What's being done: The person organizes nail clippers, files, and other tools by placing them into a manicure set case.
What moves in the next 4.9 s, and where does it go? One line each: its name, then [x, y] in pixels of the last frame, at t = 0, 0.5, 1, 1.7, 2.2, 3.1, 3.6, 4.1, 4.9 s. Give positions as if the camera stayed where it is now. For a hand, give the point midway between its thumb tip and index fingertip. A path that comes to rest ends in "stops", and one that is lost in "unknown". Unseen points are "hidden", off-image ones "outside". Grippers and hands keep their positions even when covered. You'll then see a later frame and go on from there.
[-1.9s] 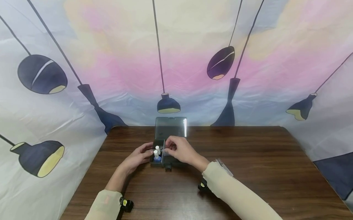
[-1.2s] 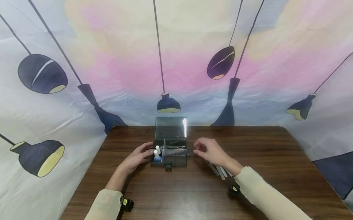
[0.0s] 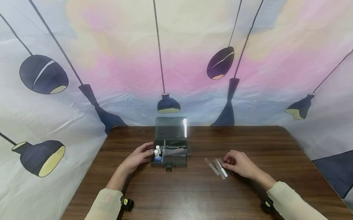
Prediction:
silver nail clipper: [228, 169] [223, 164] [225, 164] [215, 156] [194, 152] [173, 150] [170, 153] stops
right hand: [220, 164] [222, 165] [223, 164] [215, 159] [194, 154] [172, 152] [169, 154] stops

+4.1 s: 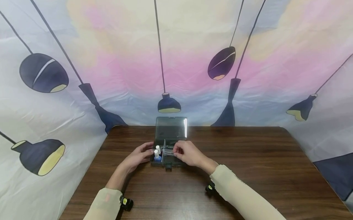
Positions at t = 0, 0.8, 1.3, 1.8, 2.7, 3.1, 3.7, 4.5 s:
silver nail clipper: [170, 153] [170, 153] [170, 153] [176, 158] stops
right hand: [169, 155] [169, 154] [169, 154] [175, 149] [204, 152] [206, 159] [203, 163] [200, 169]

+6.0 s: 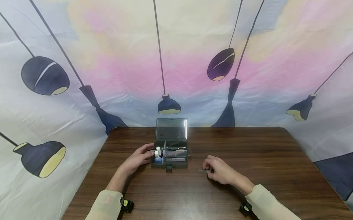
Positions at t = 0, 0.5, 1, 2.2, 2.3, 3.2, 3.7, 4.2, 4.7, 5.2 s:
silver nail clipper: [205, 171] [204, 171] [198, 164] [173, 154] [172, 154] [169, 157] [169, 158] [168, 158] [174, 161] [174, 161]
right hand: [202, 172] [201, 172] [196, 164] [173, 156] [172, 155] [168, 156] [167, 157] [166, 158] [169, 158] [184, 159]

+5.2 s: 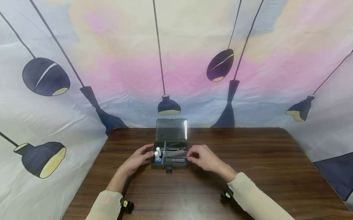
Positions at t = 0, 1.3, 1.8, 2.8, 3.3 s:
right hand: [183, 159] [212, 165] [211, 168] [205, 168] [205, 169]

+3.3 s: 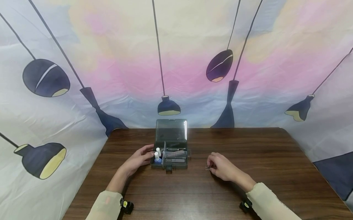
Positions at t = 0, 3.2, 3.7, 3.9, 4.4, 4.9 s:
slim silver manicure tool: [209, 168] hidden [175, 163] stops

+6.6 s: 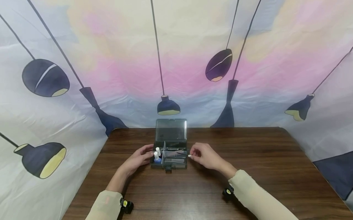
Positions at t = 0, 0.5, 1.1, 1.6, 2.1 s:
white-handled nail file: [186, 155] [175, 154] [175, 158] stops
right hand: [187, 157] [176, 156] [176, 155] [188, 152] unknown

